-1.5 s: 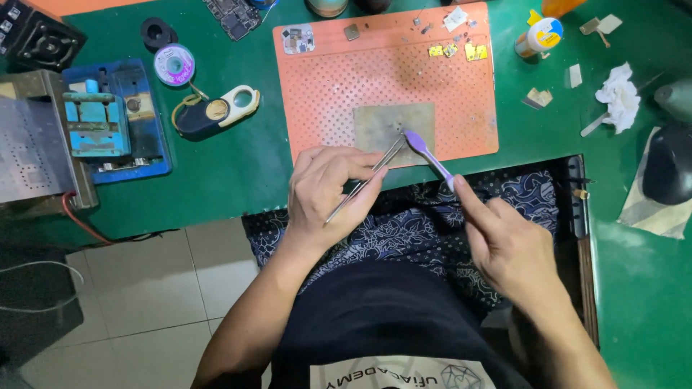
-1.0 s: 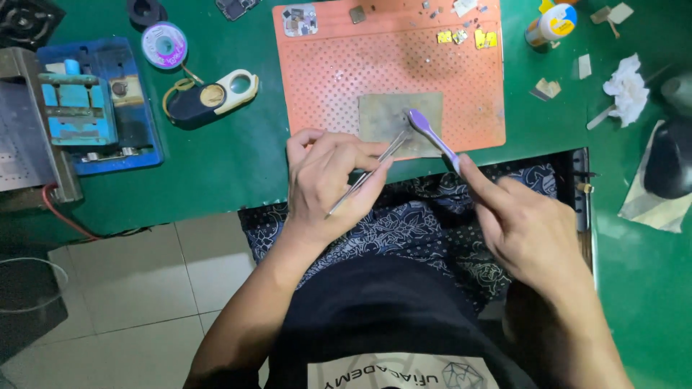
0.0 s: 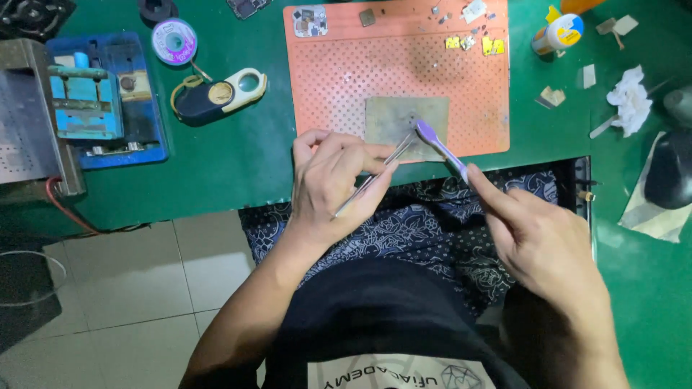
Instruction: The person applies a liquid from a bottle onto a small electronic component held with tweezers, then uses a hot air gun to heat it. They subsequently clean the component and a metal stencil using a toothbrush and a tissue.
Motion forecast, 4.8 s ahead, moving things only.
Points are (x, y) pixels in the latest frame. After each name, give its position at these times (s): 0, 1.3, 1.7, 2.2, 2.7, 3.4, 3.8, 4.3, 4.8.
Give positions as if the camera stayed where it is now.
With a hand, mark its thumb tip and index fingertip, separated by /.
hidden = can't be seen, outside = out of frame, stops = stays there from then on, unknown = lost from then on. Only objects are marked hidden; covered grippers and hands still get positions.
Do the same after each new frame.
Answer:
purple and white toothbrush: (455, 162) (463, 175) (637, 93) (615, 92) stops
metal tweezers: (372, 176) (375, 177) (378, 185) (365, 186) (361, 185) (361, 184) (358, 178) (360, 181) (352, 192)
crumpled white tissue: (630, 100) (630, 100) (630, 100) (646, 85) (649, 118) (423, 125) (413, 123) (418, 123) (430, 118)
left hand: (394, 162)/(378, 174) (398, 162)/(379, 173) (403, 174)/(381, 179) (388, 173)/(365, 181) (386, 170)/(364, 178) (381, 172)/(363, 182) (376, 164)/(361, 176) (376, 166)/(362, 178) (370, 172)/(359, 184)
right hand: (495, 215)/(475, 171) (498, 223)/(485, 179) (643, 120)/(653, 107) (642, 98)/(666, 73) (677, 113)/outside (437, 127)/(429, 119) (429, 126)/(423, 139) (432, 125)/(416, 131) (452, 114)/(439, 109)

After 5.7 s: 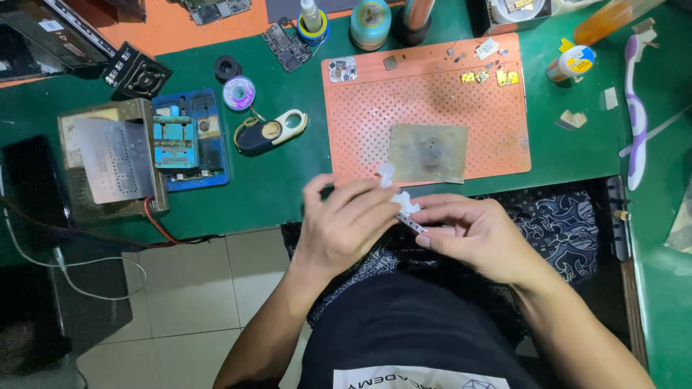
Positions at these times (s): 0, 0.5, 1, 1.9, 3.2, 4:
metal tweezers: (409, 221) (428, 226) (459, 197) (425, 199) (544, 187) (528, 177)
crumpled white tissue: (398, 194) (413, 209) (408, 153) (401, 174) (445, 150) hidden
left hand: (398, 213)/(394, 202) (427, 241)/(395, 211) (414, 179)/(413, 172) (392, 178)/(396, 166) (453, 157)/(445, 161) (417, 154)/(408, 145)
right hand: (425, 243)/(417, 220) (449, 252)/(433, 228) (478, 230)/(470, 193) (451, 232)/(432, 202) (547, 232)/(543, 197) (517, 188)/(510, 176)

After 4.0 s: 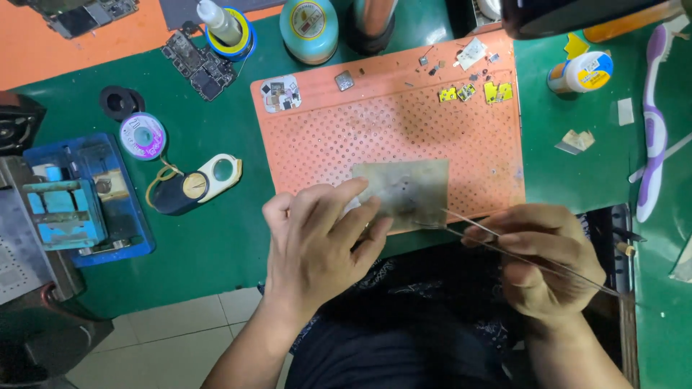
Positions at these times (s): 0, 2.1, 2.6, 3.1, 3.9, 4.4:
purple and white toothbrush: (653, 125) (653, 125) (615, 144) (583, 161) (335, 239) (354, 214)
crumpled white tissue: hidden (241, 242) (237, 209) stops
perforated metal stencil: (15, 243) (15, 243) outside (195, 274) (241, 274) (243, 275)
left hand: (386, 213)/(373, 207) (218, 305)/(217, 286) outside (134, 363)/(128, 331) (174, 320)/(148, 299) (177, 332)/(128, 299)

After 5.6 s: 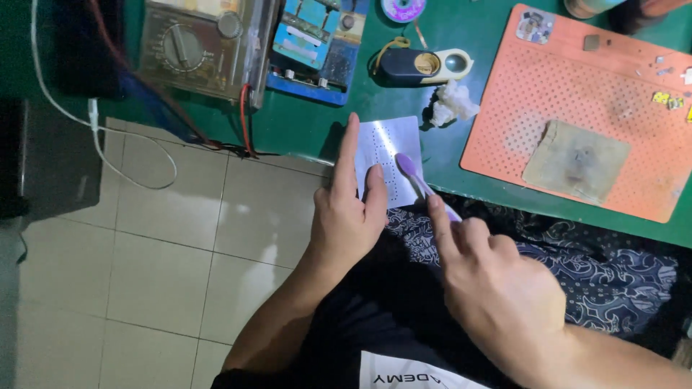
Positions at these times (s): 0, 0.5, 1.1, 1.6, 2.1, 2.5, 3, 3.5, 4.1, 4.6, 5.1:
purple and white toothbrush: (435, 198) (443, 185) (441, 207) (578, 208) (484, 184) (475, 178) (553, 196) hidden hidden hidden hidden
crumpled white tissue: (453, 104) (453, 104) (453, 104) (453, 104) (453, 104) (453, 104) (453, 104) (453, 104) (395, 162) (470, 148) (391, 171)
perforated metal stencil: (389, 162) (387, 164) (392, 164) (392, 158) (389, 164) (388, 162) (389, 178) (321, 164) (296, 183) (374, 177) (378, 168)
left hand: (375, 171)/(353, 123) (376, 172)/(352, 126) (383, 173)/(352, 119) (362, 174)/(367, 158) (372, 184)/(386, 180) (371, 184)/(385, 179) (372, 192)/(378, 188) (319, 185)/(278, 161) (285, 204)/(260, 189) (358, 189)/(345, 189) (372, 176)/(364, 187)
right hand: (463, 252)/(435, 196) (456, 243)/(440, 176) (449, 251)/(427, 198) (572, 248)/(590, 182) (518, 211)/(477, 174) (519, 214)/(469, 165) (571, 250)/(555, 195) unknown

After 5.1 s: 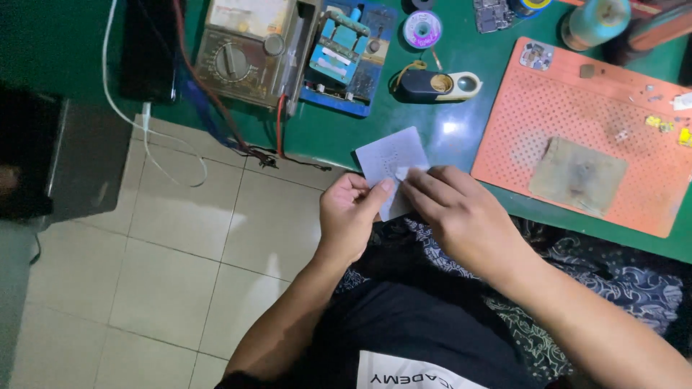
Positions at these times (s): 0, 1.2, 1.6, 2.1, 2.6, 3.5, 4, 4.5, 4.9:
crumpled white tissue: (404, 173) (398, 167) (423, 172) (423, 146) (452, 150) (434, 137) (424, 130) stops
perforated metal stencil: (393, 171) (324, 195) (402, 164) (399, 161) (406, 188) (513, 199) (663, 227) (634, 275) (581, 267)
left hand: (387, 178)/(378, 189) (330, 199)/(315, 204) (398, 185)/(410, 191) (402, 185)/(408, 187) (394, 206)/(403, 212) (476, 234)/(492, 256) (671, 254)/(668, 244) (636, 290)/(643, 275) (555, 262)/(570, 256)
right hand: (414, 184)/(410, 179) (410, 188)/(399, 178) (436, 177)/(421, 166) (425, 161)/(414, 156) (463, 158)/(449, 154) (575, 236)/(556, 235) (690, 274)/(677, 264) (655, 297)/(643, 283) (655, 295)/(651, 295)

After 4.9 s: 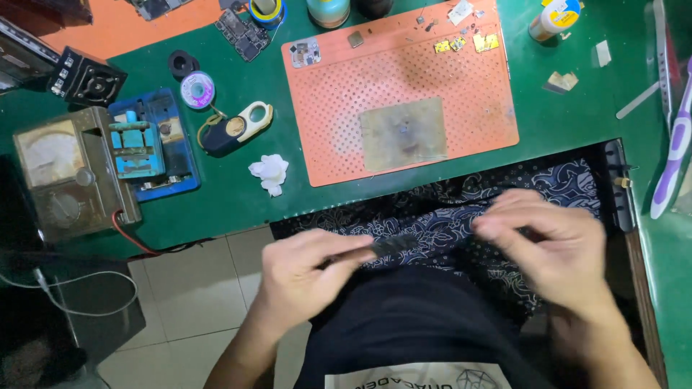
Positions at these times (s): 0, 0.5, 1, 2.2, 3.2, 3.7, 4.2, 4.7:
perforated metal stencil: (387, 247) (280, 160) (299, 132) (357, 134) (382, 138) stops
tiny dark chip: (405, 128) (405, 128) hidden (420, 163) (436, 162) hidden hidden hidden
left hand: (365, 253)/(368, 244) (286, 172)/(276, 162) (303, 143)/(287, 138) (361, 144)/(353, 119) (384, 141)/(384, 110) (385, 140)/(383, 115) stops
right hand: (477, 234)/(477, 235) (415, 136)/(420, 125) (399, 115)/(407, 117) (429, 148)/(426, 131) (439, 144)/(411, 147) (436, 148)/(412, 146) stops

